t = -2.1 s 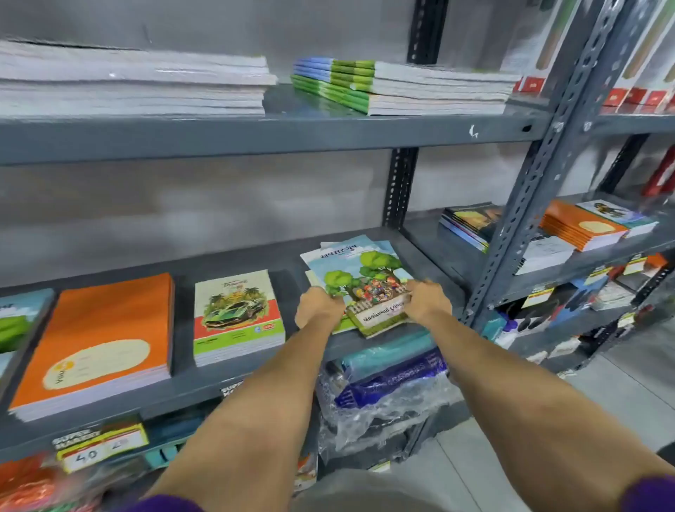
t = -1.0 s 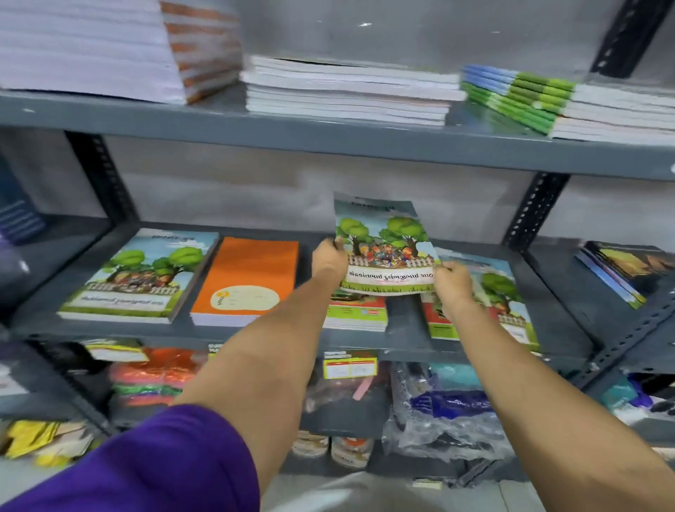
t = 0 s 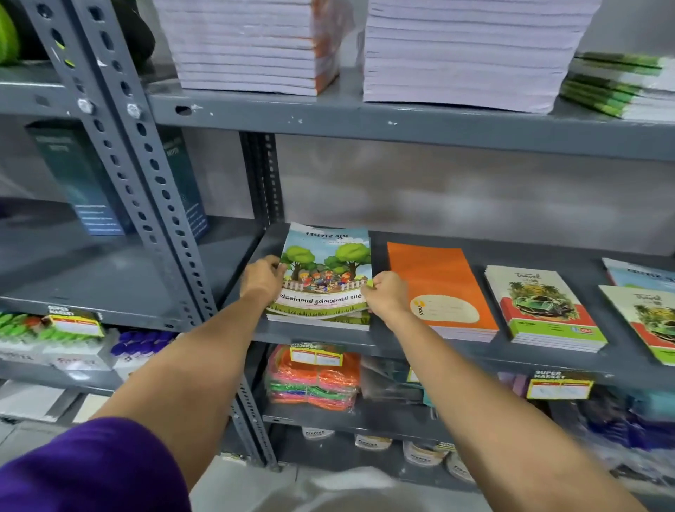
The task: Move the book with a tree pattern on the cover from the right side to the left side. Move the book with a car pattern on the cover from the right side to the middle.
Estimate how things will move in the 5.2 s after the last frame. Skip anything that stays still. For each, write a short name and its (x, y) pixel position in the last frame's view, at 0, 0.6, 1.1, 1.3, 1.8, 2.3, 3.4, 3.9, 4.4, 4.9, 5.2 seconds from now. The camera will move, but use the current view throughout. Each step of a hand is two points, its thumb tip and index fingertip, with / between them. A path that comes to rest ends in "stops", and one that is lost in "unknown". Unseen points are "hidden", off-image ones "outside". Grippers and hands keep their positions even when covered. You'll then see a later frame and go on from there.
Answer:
tree-cover book: (325, 271) (328, 281) (312, 275) stops
car-cover book: (652, 320) (652, 320) (652, 320) (652, 320) (672, 325) (666, 314) (558, 311) stops
tree-cover book: (646, 274) (646, 274) (646, 274) (646, 274) (646, 274) (646, 274) (646, 274) (672, 316) (674, 315) (620, 278) (498, 263)
left hand: (282, 265)/(279, 264) (289, 276)/(284, 270) (393, 270)/(387, 263) (469, 278)/(461, 272) (632, 310)/(600, 304) (622, 299)/(608, 304) (520, 296)/(505, 295) (633, 313)/(613, 309) (653, 313)/(633, 318) (596, 277)/(575, 287) (464, 268)/(446, 278)
right hand: (365, 288)/(374, 295) (365, 295)/(380, 297) (497, 289)/(505, 288) (566, 308)/(574, 307) outside outside (596, 310)/(597, 319) outside outside outside (569, 282)/(569, 291)

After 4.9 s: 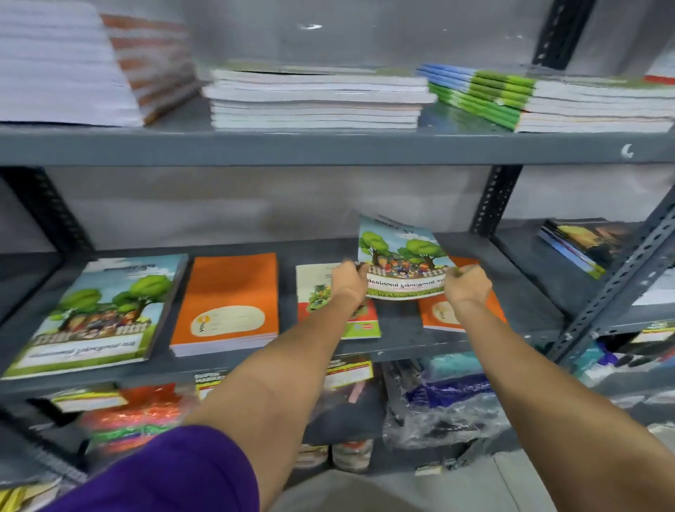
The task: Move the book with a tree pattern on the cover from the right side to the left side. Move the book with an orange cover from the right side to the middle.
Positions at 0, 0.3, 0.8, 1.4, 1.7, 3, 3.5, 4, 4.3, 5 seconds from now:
tree-cover book: (404, 260) (295, 264) (135, 305) (126, 320) (132, 307) stops
orange-cover book: (459, 301) (459, 301) (459, 301) (459, 301) (459, 301) (458, 294) (420, 269) (282, 269) (237, 286) (233, 298)
left hand: (364, 265)/(355, 276) (236, 277)/(228, 289) (49, 328)/(45, 342) (45, 344)/(13, 356) (147, 318)/(139, 322) (427, 298)/(426, 308) (376, 273)/(376, 274) (235, 280)/(237, 280) (187, 300)/(189, 304) (205, 315)/(177, 294)
right hand: (454, 269)/(456, 277) (328, 275)/(336, 283) (148, 312)/(161, 319) (161, 328)/(183, 336) (257, 312)/(268, 321) (505, 328)/(513, 329) (449, 288)/(459, 295) (311, 279)/(312, 288) (263, 295)/(275, 308) (236, 307)/(269, 298)

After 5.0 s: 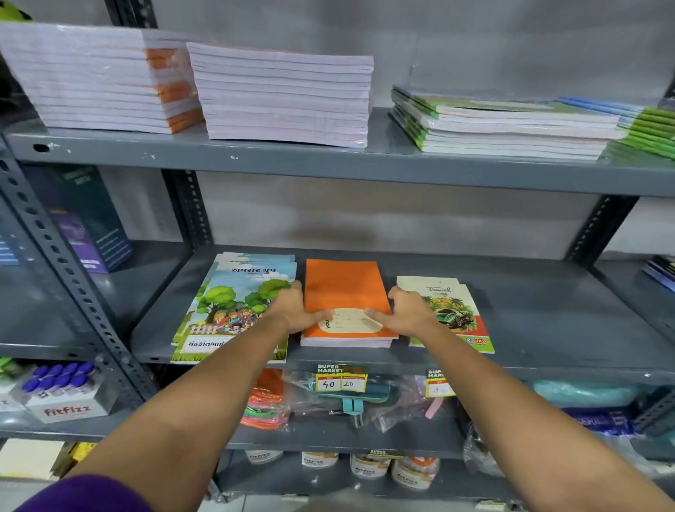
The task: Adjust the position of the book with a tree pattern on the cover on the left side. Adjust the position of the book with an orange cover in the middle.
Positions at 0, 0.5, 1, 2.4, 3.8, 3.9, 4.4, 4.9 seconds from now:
tree-cover book: (237, 306) (251, 309) (249, 308) (243, 294) stops
left hand: (333, 311)/(302, 290) (250, 310)/(219, 298) (211, 306)/(190, 313) (197, 349)/(198, 295) (193, 315)/(187, 324) (192, 317)/(185, 325) (249, 295)/(250, 303) (311, 292)/(309, 300)
right hand: (363, 307)/(386, 303) (282, 307)/(301, 310) (260, 315)/(278, 327) (252, 353)/(268, 309) (267, 322)/(278, 322) (264, 321)/(277, 324) (342, 293)/(346, 301) (372, 305)/(381, 313)

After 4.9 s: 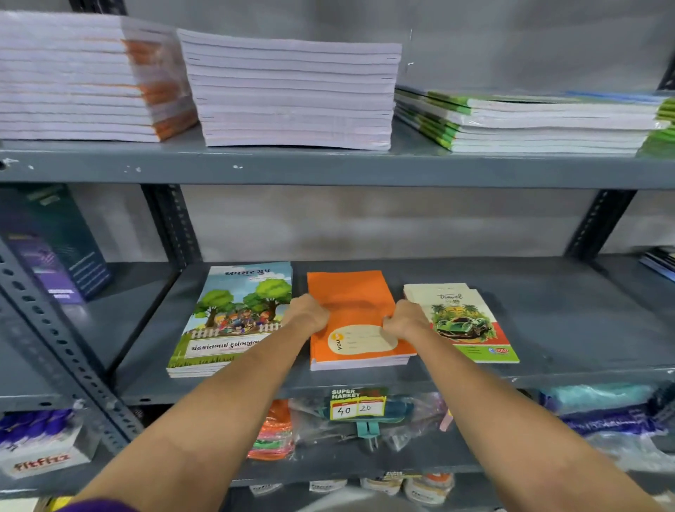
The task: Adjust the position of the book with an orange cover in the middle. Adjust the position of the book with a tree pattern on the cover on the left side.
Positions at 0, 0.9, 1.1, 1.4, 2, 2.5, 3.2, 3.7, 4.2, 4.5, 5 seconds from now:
left hand: (317, 310)/(315, 318) (334, 373)/(313, 294) (334, 371)/(314, 293) (330, 363)/(305, 317) (217, 368)/(209, 334) (189, 377)/(192, 338) (209, 368)/(194, 338) (321, 360)/(313, 345) (341, 354)/(321, 334) (411, 360)/(381, 326) (461, 357)/(424, 327)
right hand: (384, 319)/(394, 327) (387, 372)/(384, 298) (387, 372)/(386, 298) (383, 373)/(391, 303) (276, 357)/(274, 331) (272, 363)/(268, 341) (315, 328)/(330, 309) (379, 361)/(381, 331) (393, 364)/(394, 329) (463, 330)/(472, 328) (470, 319)/(494, 338)

